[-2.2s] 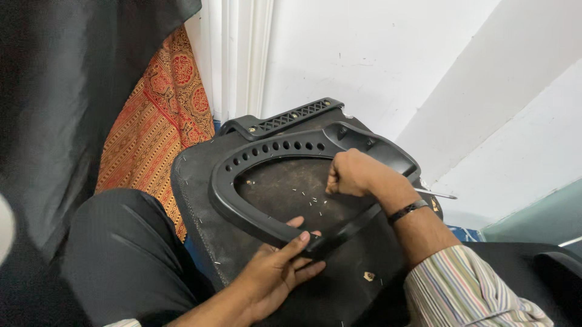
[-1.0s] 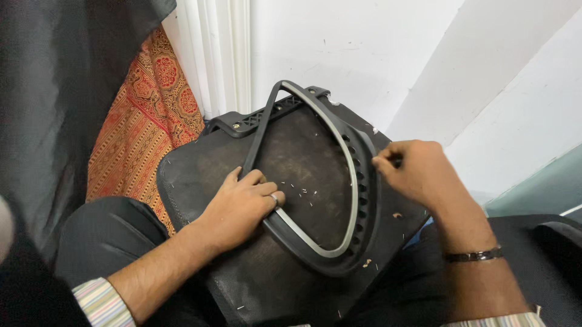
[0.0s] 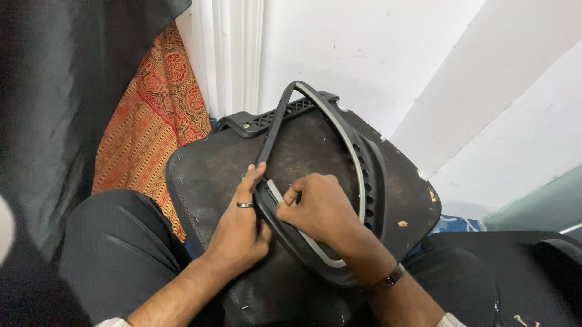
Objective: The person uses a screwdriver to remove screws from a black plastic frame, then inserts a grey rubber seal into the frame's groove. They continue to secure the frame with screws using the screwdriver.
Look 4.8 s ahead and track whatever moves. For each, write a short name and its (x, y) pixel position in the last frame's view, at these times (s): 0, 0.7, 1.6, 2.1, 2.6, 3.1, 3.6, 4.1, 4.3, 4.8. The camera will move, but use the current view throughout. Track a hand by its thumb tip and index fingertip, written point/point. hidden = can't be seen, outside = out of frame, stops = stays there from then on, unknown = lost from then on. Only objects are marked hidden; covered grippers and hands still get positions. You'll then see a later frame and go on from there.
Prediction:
black plastic armrest frame: (371, 177) (372, 191) (385, 205) (385, 205) (385, 205) (385, 205) (385, 205) (373, 190) (375, 177) (297, 132)
curved grey seal strip: (358, 173) (382, 142) (281, 189) (270, 162) (280, 168) (273, 129) (280, 171) (219, 131) (204, 128) (177, 121)
black-handled screwdriver: (456, 226) (522, 168) (390, 221) (384, 205) (406, 215) (433, 175) (422, 205) (393, 264) (418, 247) (408, 153)
left hand: (261, 220)/(258, 166) (267, 206)/(278, 173) (219, 145)/(231, 154) (245, 152)/(261, 160) (221, 146)/(239, 153) (216, 145)/(218, 133) (206, 137)/(214, 132) (152, 139)/(162, 133) (139, 139)/(147, 131) (117, 157)/(126, 146)
right hand: (280, 205)/(288, 206) (551, 25)/(526, 35) (373, 129)/(351, 144) (382, 119)/(372, 125) (393, 143)/(385, 147) (389, 166)/(392, 166) (391, 138)/(395, 112) (283, 262)/(297, 231) (324, 253)/(321, 228) (395, 156)/(392, 135)

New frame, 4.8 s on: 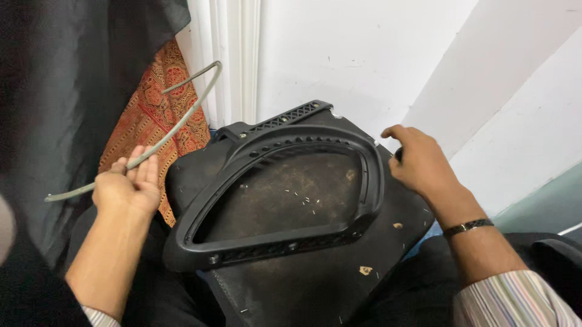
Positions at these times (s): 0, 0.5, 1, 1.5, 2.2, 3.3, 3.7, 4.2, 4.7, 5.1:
curved grey seal strip: (174, 130) (252, 157) (304, 164) (327, 78) (284, 144) (283, 139) (284, 143) (284, 143) (281, 147) (279, 147)
black-handled screwdriver: (399, 155) (382, 218) (388, 203) (434, 183) (412, 208) (404, 239) (405, 239) (407, 241) (398, 232) (395, 232)
left hand: (116, 166)/(124, 155) (178, 129)/(186, 130) (228, 147)/(191, 102) (229, 130)/(239, 145) (243, 174)/(235, 165) (238, 170)/(233, 160) (244, 171)/(239, 162) (245, 173)/(239, 164) (233, 175)/(215, 171) (239, 178)/(218, 168)
right hand: (387, 159)/(384, 139) (355, 146)/(351, 163) (410, 131)/(407, 111) (433, 96)/(416, 106) (362, 166)/(375, 167) (364, 188)/(369, 177) (366, 189)/(369, 176) (362, 192)/(382, 169) (364, 178)/(368, 192) (364, 180)/(365, 190)

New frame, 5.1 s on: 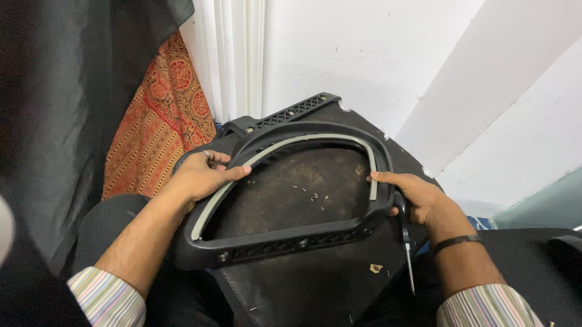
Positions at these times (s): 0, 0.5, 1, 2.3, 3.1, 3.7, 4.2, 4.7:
black plastic armrest frame: (295, 130) (294, 130) (292, 132) (298, 128) (318, 126) (333, 124) (330, 129) (328, 127)
curved grey seal strip: (286, 142) (287, 143) (285, 145) (288, 141) (313, 138) (328, 133) (328, 139) (327, 139)
black-handled screwdriver: (405, 229) (402, 225) (409, 225) (409, 227) (415, 226) (410, 210) (413, 189) (406, 143)
left hand: (247, 172)/(225, 162) (248, 172)/(227, 160) (223, 188)/(206, 185) (246, 160)/(220, 180) (293, 142)/(297, 136) (305, 141)/(320, 128) (307, 141)/(321, 134) (309, 141)/(319, 136)
right hand: (373, 175)/(374, 186) (372, 165)/(376, 181) (368, 170)/(375, 192) (371, 169)/(378, 189) (371, 169)/(384, 190) (375, 149)/(382, 176) (370, 151)/(383, 168) (344, 150)/(348, 139)

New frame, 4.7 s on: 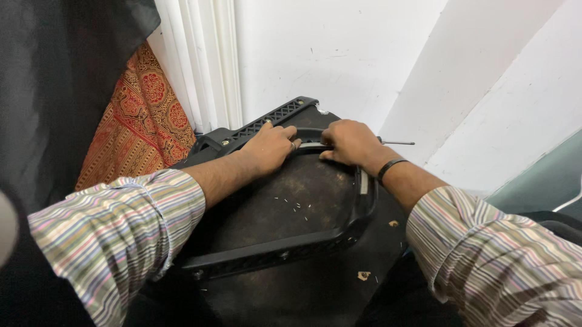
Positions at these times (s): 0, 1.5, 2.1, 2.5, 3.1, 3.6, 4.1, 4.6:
black plastic armrest frame: (306, 134) (299, 135) (298, 137) (295, 137) (294, 138) (282, 140) (276, 147) (271, 143)
curved grey seal strip: (307, 145) (302, 145) (302, 146) (303, 147) (301, 148) (293, 150) (274, 157) (267, 154)
black-handled screwdriver: (386, 143) hidden hidden (401, 173) (394, 171) (411, 199) (409, 245) (402, 249)
left hand: (289, 149)/(299, 143) (293, 147)/(293, 147) (279, 157)/(285, 154) (287, 156)/(288, 156) (282, 159)/(291, 153) (270, 169)/(287, 153) (242, 184)/(253, 165) (223, 181)/(205, 177)
right hand: (325, 155)/(329, 143) (310, 151)/(311, 142) (332, 135)/(337, 135) (352, 151)/(368, 163) (341, 148)/(366, 166) (352, 170)/(366, 174) (353, 197)/(362, 200) (351, 197)/(361, 203)

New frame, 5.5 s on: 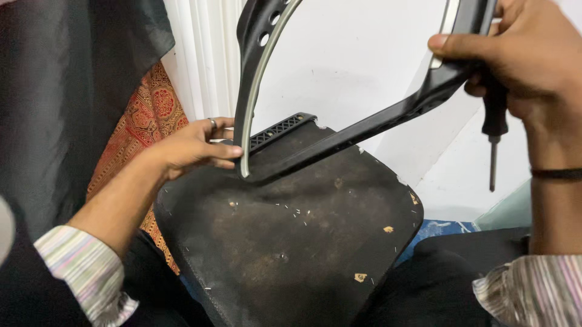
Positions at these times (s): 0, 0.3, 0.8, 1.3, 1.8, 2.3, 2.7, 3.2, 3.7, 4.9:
black plastic armrest frame: (256, 27) (269, 35) (274, 53) (276, 163) (284, 163) (268, 166) stops
curved grey seal strip: (270, 47) (280, 52) (291, 61) hidden hidden hidden hidden hidden hidden hidden
black-handled screwdriver: (495, 123) (501, 124) (458, 173) (418, 219) (401, 283) (313, 163) (215, 192) (209, 197) (216, 201) (215, 199)
small silver screw: hidden hidden hidden hidden hidden hidden (307, 223) (302, 225) (296, 223) (300, 256)
left hand: (240, 148)/(239, 120) (253, 162)/(249, 127) (255, 125)/(249, 112) (217, 153)/(231, 164) (229, 196)/(231, 187) (316, 180)/(318, 173) (229, 195)/(215, 213) (226, 198)/(206, 218) (232, 204)/(216, 209) (230, 209)/(213, 209)
right hand: (437, 48)/(456, 50) (451, 37)/(467, 43) (391, 62)/(419, 21) (316, 217)/(315, 208) (299, 272)/(312, 267) (336, 94)/(324, 110) (315, 217)/(311, 216) (307, 225)/(307, 223) (302, 227)/(304, 224) (304, 251)/(302, 249)

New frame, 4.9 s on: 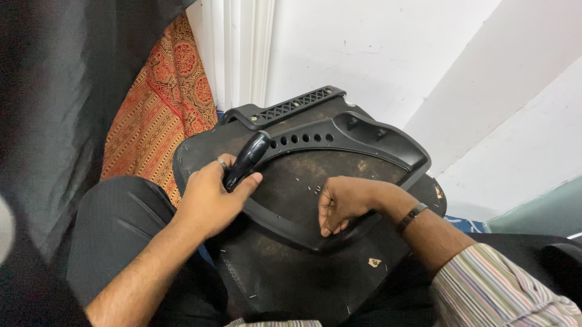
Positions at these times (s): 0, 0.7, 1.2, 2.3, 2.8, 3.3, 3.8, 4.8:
black plastic armrest frame: (306, 136) (306, 136) (319, 137) stops
black-handled screwdriver: (242, 167) (495, 151) (357, 215) (375, 193) (377, 196) (373, 201) (373, 206) (374, 199)
small silver screw: (323, 235) (332, 227) (332, 227) (319, 233) (318, 233) (318, 234) (322, 234) (325, 233)
left hand: (256, 179)/(238, 177) (313, 262)/(288, 284) (298, 221)/(305, 240) (301, 230)/(294, 238) (301, 231)/(297, 236) (299, 231)/(292, 241) (301, 231)/(294, 238) (304, 232)/(300, 226)
right hand: (326, 231)/(324, 228) (464, 152)/(472, 138) (357, 230)/(356, 210) (393, 179)/(422, 148) (394, 184)/(424, 151) (383, 188)/(420, 161) (378, 198)/(416, 165) (388, 203)/(399, 165)

